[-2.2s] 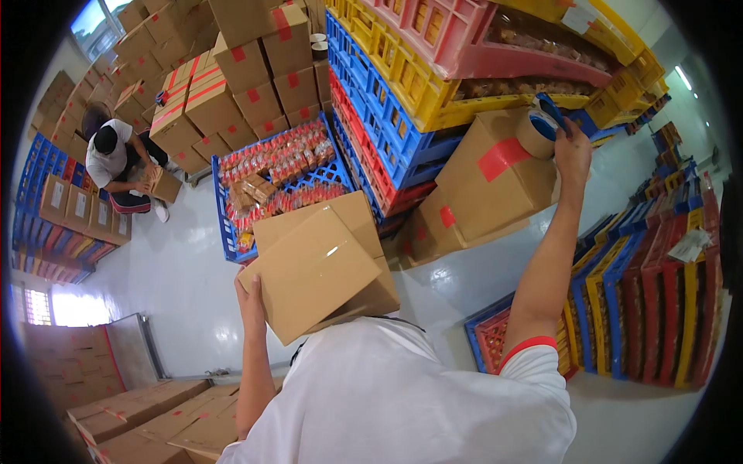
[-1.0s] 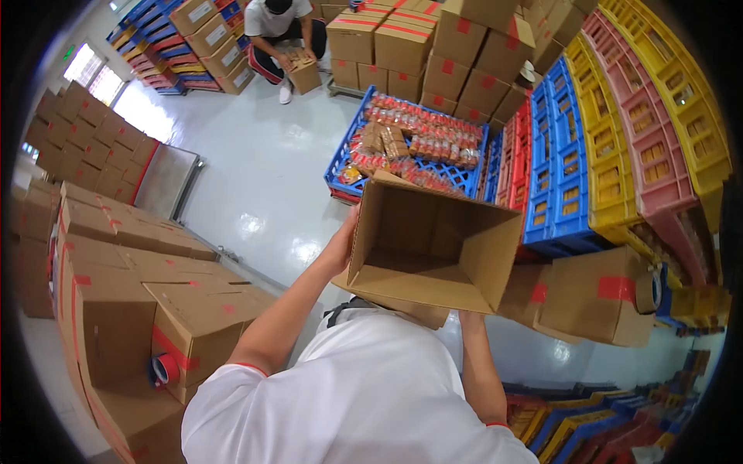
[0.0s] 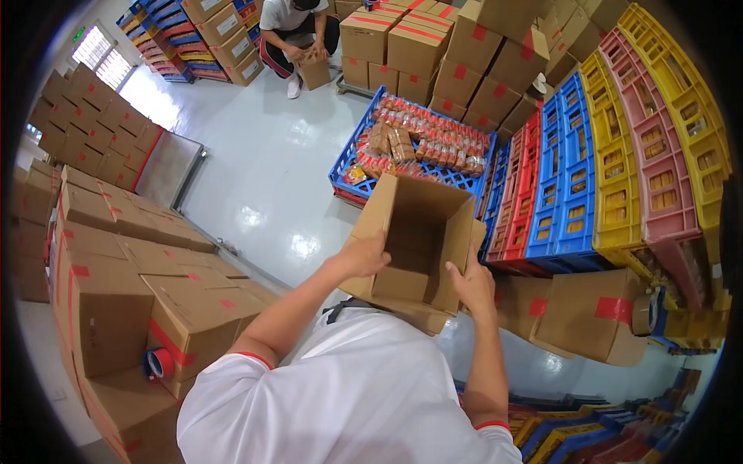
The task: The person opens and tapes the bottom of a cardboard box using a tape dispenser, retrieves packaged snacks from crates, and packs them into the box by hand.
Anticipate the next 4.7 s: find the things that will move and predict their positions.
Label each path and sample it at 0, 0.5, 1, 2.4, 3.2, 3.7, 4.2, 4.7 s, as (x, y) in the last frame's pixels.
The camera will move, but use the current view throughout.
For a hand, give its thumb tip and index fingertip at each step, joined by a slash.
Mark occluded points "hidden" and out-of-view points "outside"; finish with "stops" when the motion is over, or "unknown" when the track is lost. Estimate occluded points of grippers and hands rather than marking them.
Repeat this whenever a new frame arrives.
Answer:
left hand: (384, 253)/(382, 234) (390, 251)/(384, 239) (386, 251)/(381, 240) (387, 252)/(384, 236) (399, 245)/(380, 197) (388, 247)/(387, 212) (367, 216)/(381, 189) (379, 221)/(383, 199)
right hand: (459, 267)/(478, 239) (462, 265)/(476, 244) (459, 263)/(473, 245) (461, 261)/(470, 248) (412, 291)/(418, 284) (463, 275)/(476, 262) (487, 264)/(490, 244) (467, 256)/(476, 247)

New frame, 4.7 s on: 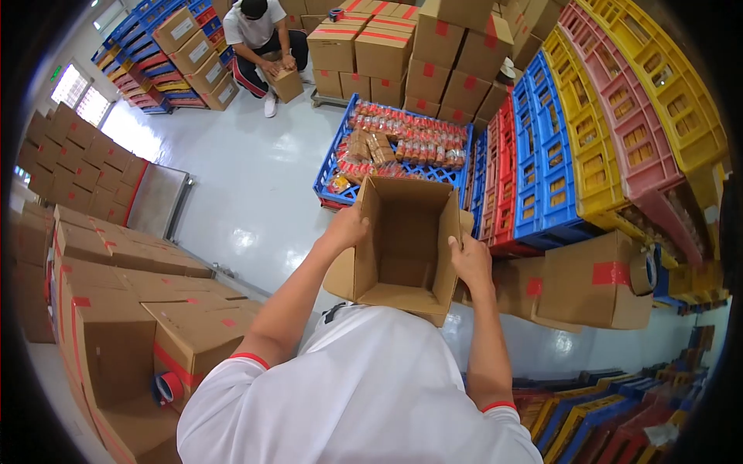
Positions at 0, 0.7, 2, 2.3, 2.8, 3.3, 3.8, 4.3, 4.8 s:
left hand: (363, 221)/(364, 199) (337, 240)/(351, 203) (344, 204)/(361, 188) (372, 189)/(349, 156) (367, 238)/(362, 197) (355, 225)/(358, 196) (370, 230)/(369, 215) (354, 221)/(361, 200) (353, 256)/(354, 226)
right hand: (453, 242)/(460, 232) (454, 273)/(460, 246) (480, 261)/(479, 247) (456, 268)/(467, 283) (442, 232)/(450, 208) (456, 246)/(457, 227) (456, 253)/(460, 242) (459, 241)/(459, 222) (447, 265)/(454, 252)

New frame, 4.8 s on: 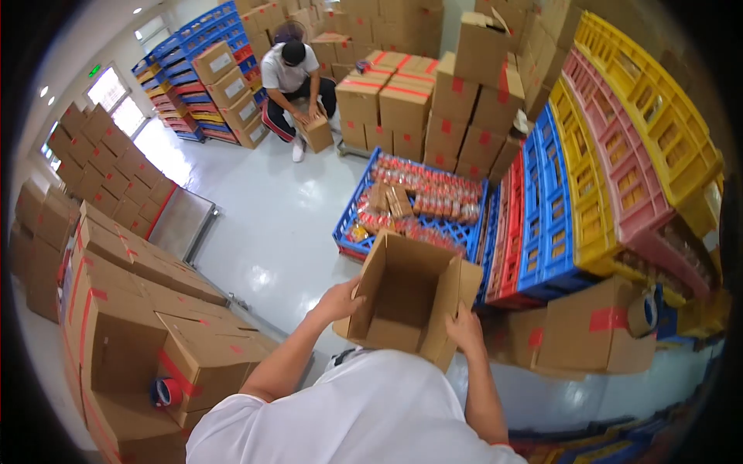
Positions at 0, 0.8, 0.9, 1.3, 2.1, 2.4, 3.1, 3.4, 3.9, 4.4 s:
left hand: (360, 300)/(364, 273) (358, 282)/(347, 266) (376, 280)/(362, 274) (358, 290)/(367, 273) (386, 289)/(381, 268) (378, 294)/(371, 272) (444, 415)/(456, 410) (425, 454)/(435, 451) (379, 437)/(381, 432) outside
right hand: (447, 314)/(455, 302) (451, 314)/(465, 300) (443, 311)/(461, 299) (448, 320)/(448, 314) (451, 314)/(462, 303) (469, 365)/(473, 363) (405, 455)/(408, 453) outside outside outside

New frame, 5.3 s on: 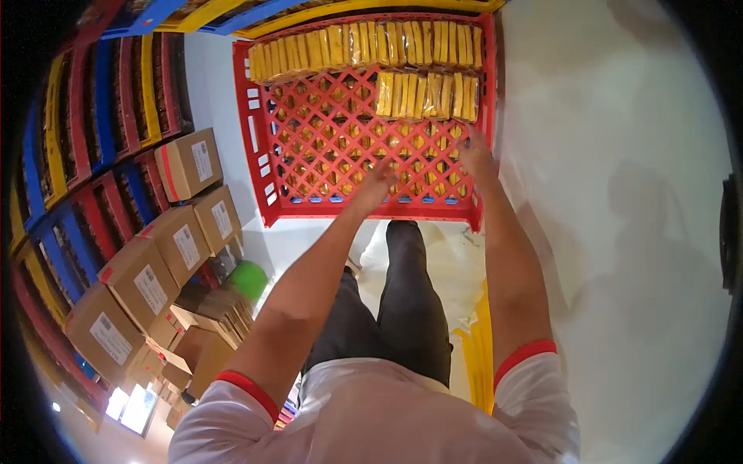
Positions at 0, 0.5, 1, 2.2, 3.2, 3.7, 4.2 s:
bunch of yellow snack packs: (439, 96) (438, 97) (433, 103) (191, 405) (178, 414) (194, 392) (206, 383)
left hand: (400, 174)/(389, 158) (426, 118)/(402, 105) (425, 104)/(404, 88) (199, 433)/(188, 414) (188, 426)/(186, 419) (197, 396)/(196, 392) (198, 382)/(205, 377)
right hand: (457, 137)/(466, 124) (450, 110)/(474, 95) (450, 98)/(462, 94) (219, 415)/(189, 393) (167, 407)/(165, 396) (184, 392)/(175, 382) (194, 384)/(191, 378)

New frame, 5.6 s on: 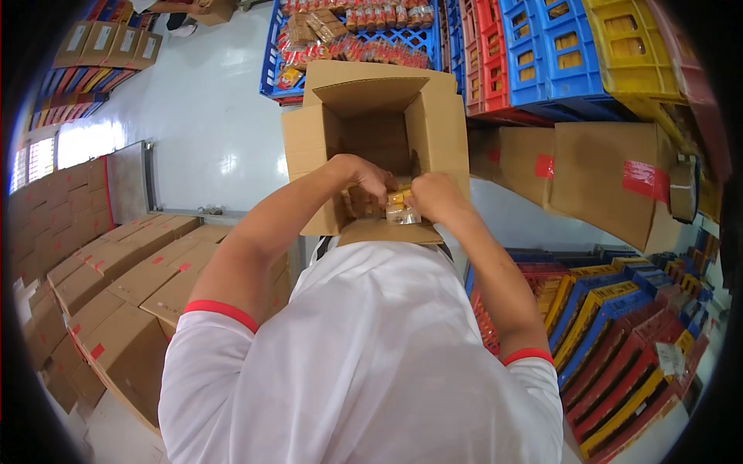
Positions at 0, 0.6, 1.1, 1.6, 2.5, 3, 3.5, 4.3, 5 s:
left hand: (382, 207)/(395, 185) (409, 211)/(399, 198) (399, 193)/(380, 181) (329, 143)/(322, 111) (341, 151)/(320, 117) (523, 325)/(502, 317) (519, 367)/(527, 362) (517, 353)/(524, 348) (516, 341)/(523, 343)
right hand: (410, 198)/(422, 199) (430, 172)/(441, 145) (451, 153)/(457, 131) (351, 173)/(359, 178) (374, 166)/(375, 139) (517, 323)/(513, 320) (438, 362)/(435, 362) (496, 357)/(500, 357) (511, 347)/(519, 344)

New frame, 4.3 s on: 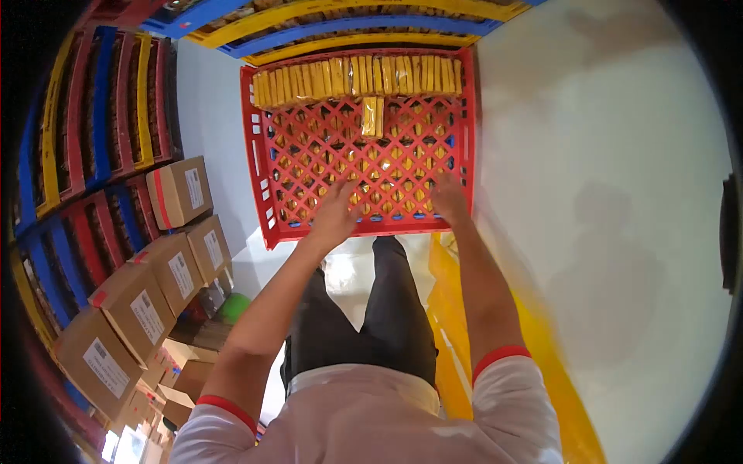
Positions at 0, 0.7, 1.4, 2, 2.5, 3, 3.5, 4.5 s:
bunch of yellow snack packs: (428, 75) (432, 80) (424, 160) (419, 172) (405, 194) (306, 286) (173, 406) (185, 408)
left hand: (359, 208)/(353, 179) (418, 114)/(421, 92) (414, 200)/(417, 183) (411, 188)/(392, 165) (376, 193)/(372, 190) (270, 307)/(275, 287) (182, 442)/(171, 428) (188, 431)/(188, 417)
right hand: (431, 187)/(437, 169) (439, 115)/(432, 95) (437, 192)/(437, 183) (435, 171)/(451, 148) (435, 188)/(437, 183) (329, 286)/(326, 278) (174, 425)/(171, 410) (167, 409)/(172, 399)

